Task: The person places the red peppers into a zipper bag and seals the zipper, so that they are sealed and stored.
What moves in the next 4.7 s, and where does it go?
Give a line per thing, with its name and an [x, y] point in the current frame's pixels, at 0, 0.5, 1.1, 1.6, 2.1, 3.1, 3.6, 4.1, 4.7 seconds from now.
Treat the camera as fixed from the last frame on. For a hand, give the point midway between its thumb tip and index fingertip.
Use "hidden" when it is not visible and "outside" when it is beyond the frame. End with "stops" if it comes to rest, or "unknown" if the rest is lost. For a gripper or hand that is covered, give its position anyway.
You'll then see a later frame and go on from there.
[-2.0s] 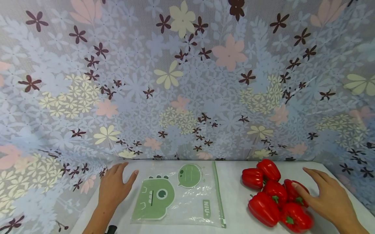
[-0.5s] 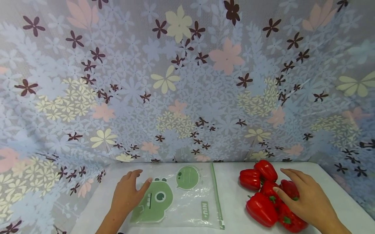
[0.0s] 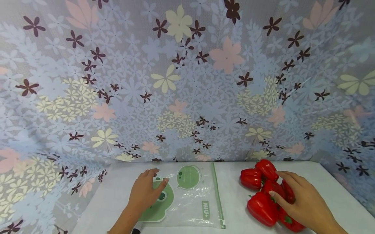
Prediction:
left hand: [169, 174] [189, 176] [206, 180] [217, 183] [221, 182] [221, 183] [220, 185] [216, 187] [215, 184]
right hand: [275, 184] [269, 188] [262, 194] [258, 198] [254, 202] [252, 209] stops

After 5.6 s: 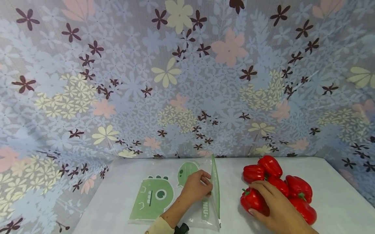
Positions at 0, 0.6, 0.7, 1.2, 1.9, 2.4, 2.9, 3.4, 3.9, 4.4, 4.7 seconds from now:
red bell pepper: [255, 202] [248, 195] [246, 194] [237, 188] [228, 185] [225, 183] [223, 187] [218, 189] [214, 190] [209, 191] [205, 192]
right hand: [252, 201] [245, 191] [243, 190] [236, 184] [231, 179] [232, 179] [231, 186] [226, 187] [224, 186] [221, 187] [217, 191]

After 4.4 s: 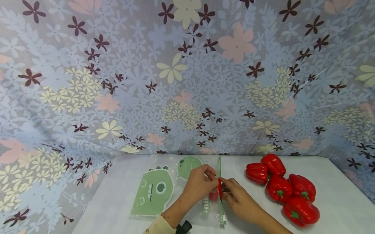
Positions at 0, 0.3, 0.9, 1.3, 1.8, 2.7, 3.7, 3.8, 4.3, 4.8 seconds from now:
red bell pepper: [212, 189] [208, 189] [203, 191] stops
right hand: [224, 184] [220, 188] [222, 191] [233, 187] [246, 180] [275, 178] [282, 192] [283, 193] [289, 202] [293, 207]

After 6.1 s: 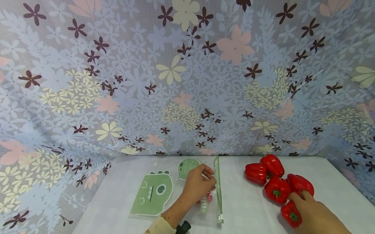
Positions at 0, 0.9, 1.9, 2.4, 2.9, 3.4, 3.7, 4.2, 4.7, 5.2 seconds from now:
red bell pepper: [202, 192] [202, 192] [202, 192] [202, 192] [202, 192] [190, 190] [185, 189] [180, 188] stops
red bell pepper: hidden [277, 198] [247, 196] [233, 198] [224, 195] [215, 192] [209, 192] [204, 194] stops

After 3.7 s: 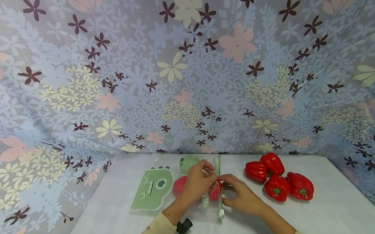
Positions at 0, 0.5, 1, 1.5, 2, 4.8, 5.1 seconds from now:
red bell pepper: [210, 190] [205, 192] stops
right hand: [220, 188] [217, 190] [227, 187] [244, 180] [270, 167] unknown

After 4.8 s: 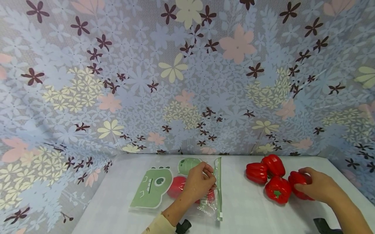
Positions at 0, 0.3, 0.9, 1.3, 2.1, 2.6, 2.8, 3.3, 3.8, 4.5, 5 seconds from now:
red bell pepper: [180, 188] [180, 188] [180, 188] [180, 188] [180, 188] [180, 188] [180, 188] [180, 188] [180, 188] [177, 186] [172, 186]
red bell pepper: [203, 194] [203, 194] [203, 194] [203, 194] [203, 194] [203, 194] [203, 194] [203, 194] [203, 194] [201, 191] [192, 188]
red bell pepper: hidden [301, 181] [290, 176] [279, 176] [262, 178] [250, 183] [246, 185] [237, 192] [231, 196] [226, 195] [217, 193]

